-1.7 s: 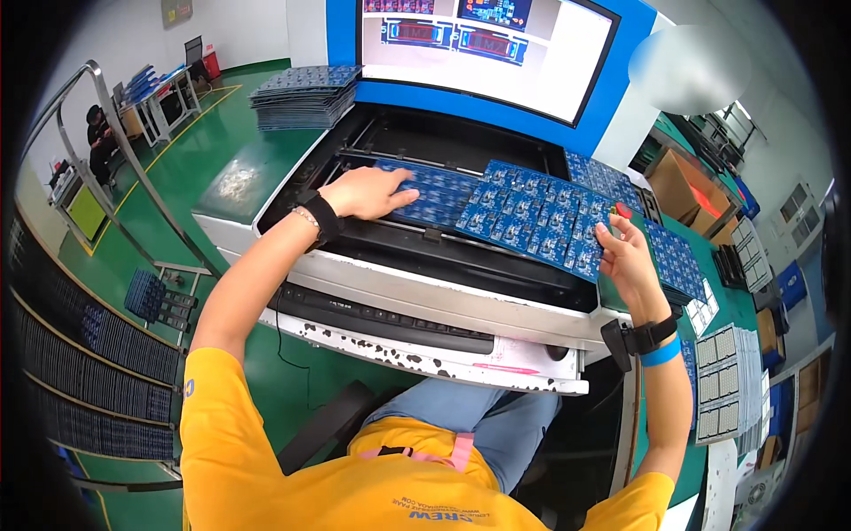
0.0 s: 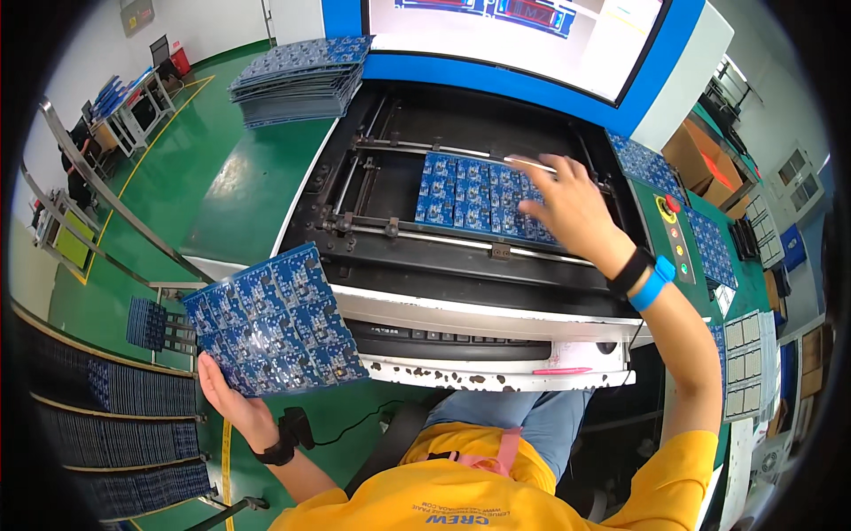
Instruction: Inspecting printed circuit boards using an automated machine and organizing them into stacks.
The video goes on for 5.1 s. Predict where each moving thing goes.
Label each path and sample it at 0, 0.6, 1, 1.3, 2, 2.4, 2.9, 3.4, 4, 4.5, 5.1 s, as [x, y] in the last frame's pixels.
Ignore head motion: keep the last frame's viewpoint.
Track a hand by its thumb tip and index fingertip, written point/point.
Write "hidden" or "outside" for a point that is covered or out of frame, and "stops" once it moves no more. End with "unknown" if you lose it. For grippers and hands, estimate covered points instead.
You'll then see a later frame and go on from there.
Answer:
blue circuit board panel: [275, 323] [284, 318] [310, 319] [416, 347] [508, 399] [521, 408] [505, 414] [513, 402] [515, 402] [513, 405] [476, 404]
blue circuit board panel: [487, 198] [407, 186] [491, 211] [491, 211] [491, 211] [491, 211] hidden hidden hidden hidden hidden
left hand: [205, 360]/[205, 346] [211, 354]/[212, 337] [231, 345]/[231, 328] [324, 340]/[333, 330] [409, 387]/[412, 374] [326, 360]/[301, 344] [322, 362]/[307, 351] [325, 358]/[313, 349] [323, 359]/[313, 349] [324, 356]/[316, 343] [413, 391]/[418, 372]
right hand: [528, 207]/[522, 161] [370, 190]/[391, 202] [530, 286]/[526, 236] [681, 283]/[685, 276] [554, 431]/[555, 406] [570, 442]/[570, 419] [552, 444]/[553, 423] [562, 431]/[562, 410] [565, 430]/[561, 410] [564, 431]/[560, 410] [535, 426]/[529, 406]

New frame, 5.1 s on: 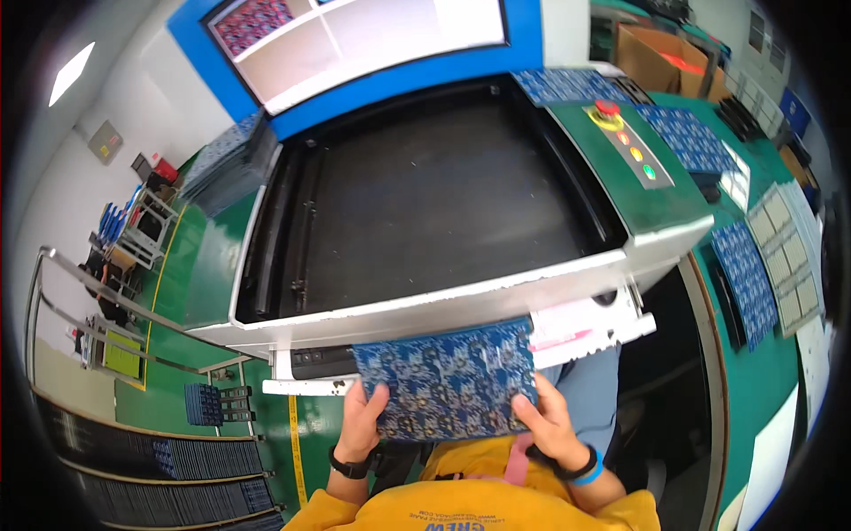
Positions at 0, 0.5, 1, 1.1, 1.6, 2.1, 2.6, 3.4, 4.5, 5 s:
blue circuit board panel: [445, 382] [410, 355] [432, 363] [450, 361] [510, 381] [503, 371] [476, 331] [228, 136] hidden hidden
pink pen: [561, 340] [543, 337] [621, 371] [655, 384] [609, 385] [657, 361] [619, 395] [629, 384] [565, 320] [565, 318]
left hand: [374, 382]/[381, 363] [342, 371]/[343, 350] [367, 380]/[367, 359] [385, 379]/[383, 359] [464, 410]/[460, 389] [434, 385]/[433, 363] [446, 412]/[455, 374] [196, 157]/[204, 169] [444, 496]/[473, 460] [600, 456]/[610, 452]
right hand: [523, 394]/[514, 372] [552, 335]/[564, 323] [592, 346]/[596, 340] [653, 370]/[620, 359] [576, 358]/[594, 374] [654, 349]/[644, 333] [595, 341]/[607, 348] [615, 344]/[604, 359] [587, 343]/[600, 314] [728, 445]/[747, 419]

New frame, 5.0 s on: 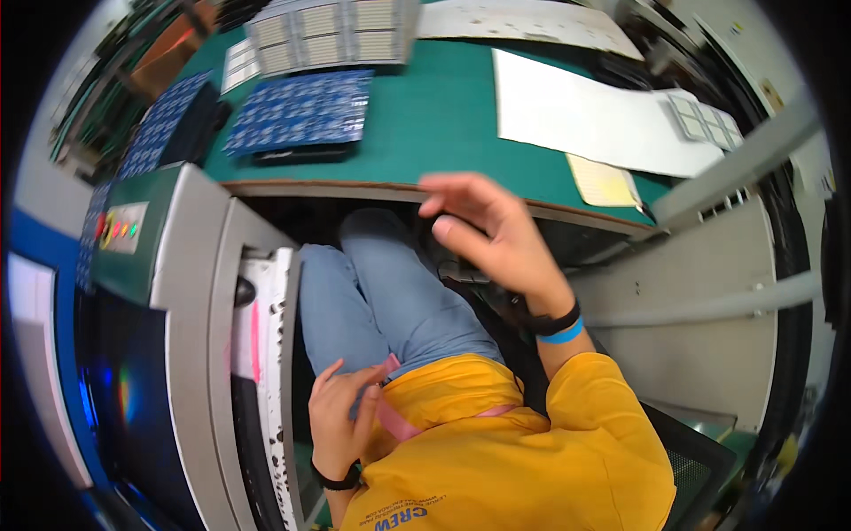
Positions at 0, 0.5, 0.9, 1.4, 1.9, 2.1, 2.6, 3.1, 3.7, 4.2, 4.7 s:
white LED panel: [705, 122] [707, 122] [679, 94] [506, 164] [498, 171] [498, 172] [499, 172] [500, 173] [498, 171] [502, 168] [490, 141]
left hand: [375, 386]/[376, 373] [421, 321]/[431, 310] [412, 262]/[423, 254] [412, 222]/[417, 190] [418, 219]/[394, 187] [422, 215]/[395, 195] [411, 221]/[385, 198] [410, 215]/[384, 196] [417, 217]/[390, 192] [427, 212]/[404, 176] [380, 160]/[367, 125]
right hand: [447, 226]/[433, 183] [676, 119]/[669, 122] [673, 128]/[683, 142] [597, 137]/[588, 130] [613, 183]/[612, 180] [605, 182]/[604, 200] [607, 181]/[602, 197] [610, 185]/[599, 197] [609, 180]/[601, 176] [607, 183]/[604, 168] [635, 164]/[611, 132]

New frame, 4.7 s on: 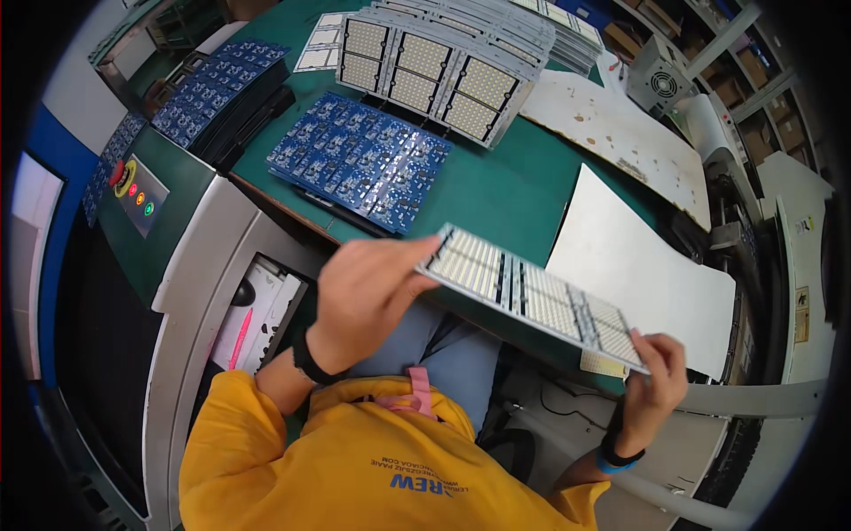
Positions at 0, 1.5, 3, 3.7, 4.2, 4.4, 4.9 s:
blue circuit board panel: hidden hidden [748, 232] [748, 232] [748, 232] [748, 232] [761, 201]
blue circuit board panel: [359, 161] [370, 157] [500, 243] [484, 241] stops
white LED panel: [535, 297] [408, 79] stops
stained white cardboard sheet: [618, 135] [618, 135] [618, 135] [620, 147] [627, 145] stops
left hand: [424, 277]/[428, 243] [317, 127]/[302, 99] [432, 268]/[444, 253] [422, 259]/[417, 243] [419, 257]/[415, 240] [420, 258]/[417, 242] [428, 258]/[424, 238]
right hand: [644, 364]/[641, 333] [418, 186]/[436, 190] [543, 268]/[566, 272] [703, 187]/[710, 177] [670, 178]/[679, 170] [714, 183]/[720, 177] [779, 199]/[782, 201]

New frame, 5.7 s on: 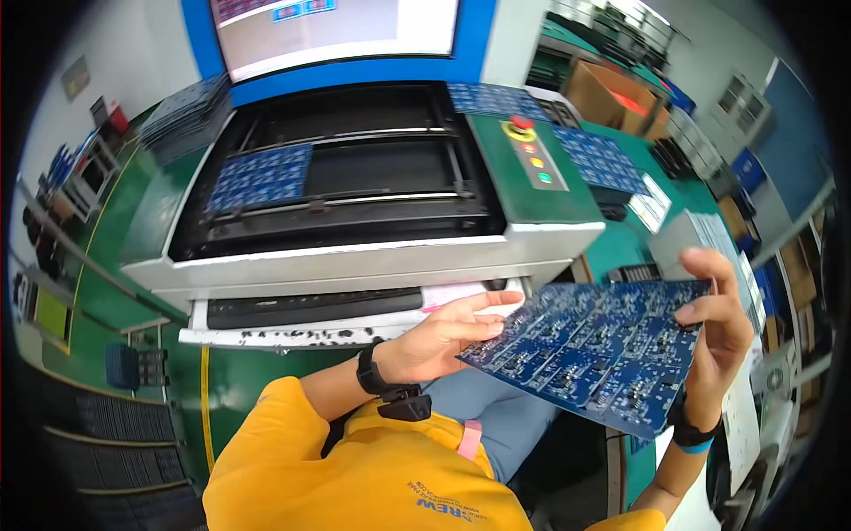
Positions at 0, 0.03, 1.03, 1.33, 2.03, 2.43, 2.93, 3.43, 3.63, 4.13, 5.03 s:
blue circuit board panel: [262, 178] [262, 178] [262, 178] [262, 178] [262, 178] [262, 178] [262, 178] [262, 178] [250, 184] [322, 177] [159, 281]
blue circuit board panel: [592, 348] [580, 341] [592, 246] [631, 272] [637, 268] [580, 243] [580, 246] [389, 172] [360, 158] [393, 142] [312, 176]
left hand: [501, 316]/[523, 298] [487, 319]/[505, 288] [494, 331]/[499, 318] [536, 309]/[552, 300] [406, 383]/[416, 361] [373, 356]/[361, 348] [384, 354]/[385, 340] [268, 318]/[285, 305] [202, 203]/[200, 183] [257, 169]/[251, 159] [127, 341]/[130, 332]
right hand: [694, 307]/[681, 306] [685, 298]/[670, 297] [711, 269]/[696, 235] [729, 314]/[721, 274] [736, 306]/[729, 275] [700, 262]/[691, 233] [687, 262]/[679, 232] [456, 150]/[457, 146] [415, 135]/[426, 128] [449, 127]/[457, 118] [356, 160]/[359, 158]

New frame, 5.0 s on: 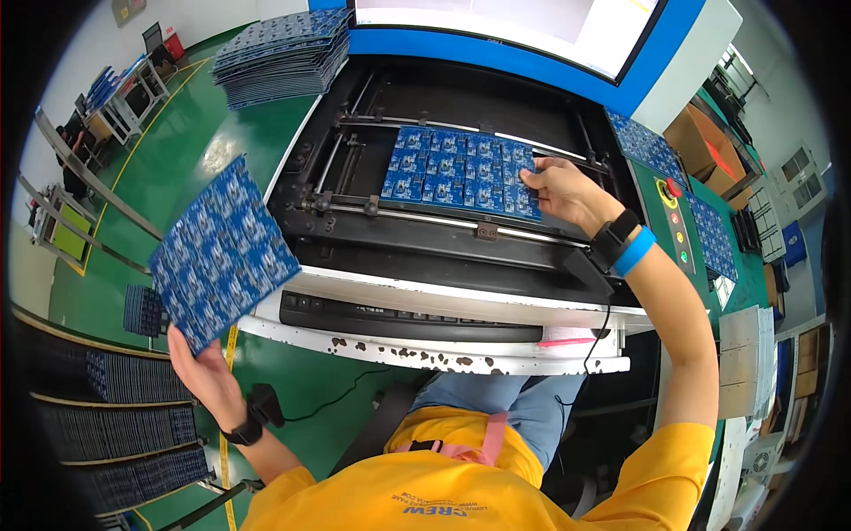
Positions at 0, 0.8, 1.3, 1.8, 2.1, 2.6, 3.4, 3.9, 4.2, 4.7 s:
blue circuit board panel: [223, 255] [260, 264] [267, 245] [336, 274] [392, 303] [467, 364] [506, 381] [503, 372] stops
blue circuit board panel: [463, 173] [456, 166] [399, 157] [439, 172] [439, 172] [439, 172] [439, 172] hidden hidden hidden
left hand: [172, 334]/[175, 314] [206, 328]/[211, 307] [206, 323]/[213, 299] [260, 326]/[271, 300] [302, 335]/[316, 318] [381, 372]/[390, 359] [308, 328]/[292, 317] [306, 341]/[296, 330] stops
right hand: [519, 171]/[519, 168] [459, 208]/[450, 198] [365, 153]/[363, 159] [670, 268]/[683, 249] [678, 263]/[684, 264] [516, 413]/[522, 380] [565, 410]/[565, 392] [562, 403]/[563, 385] stops

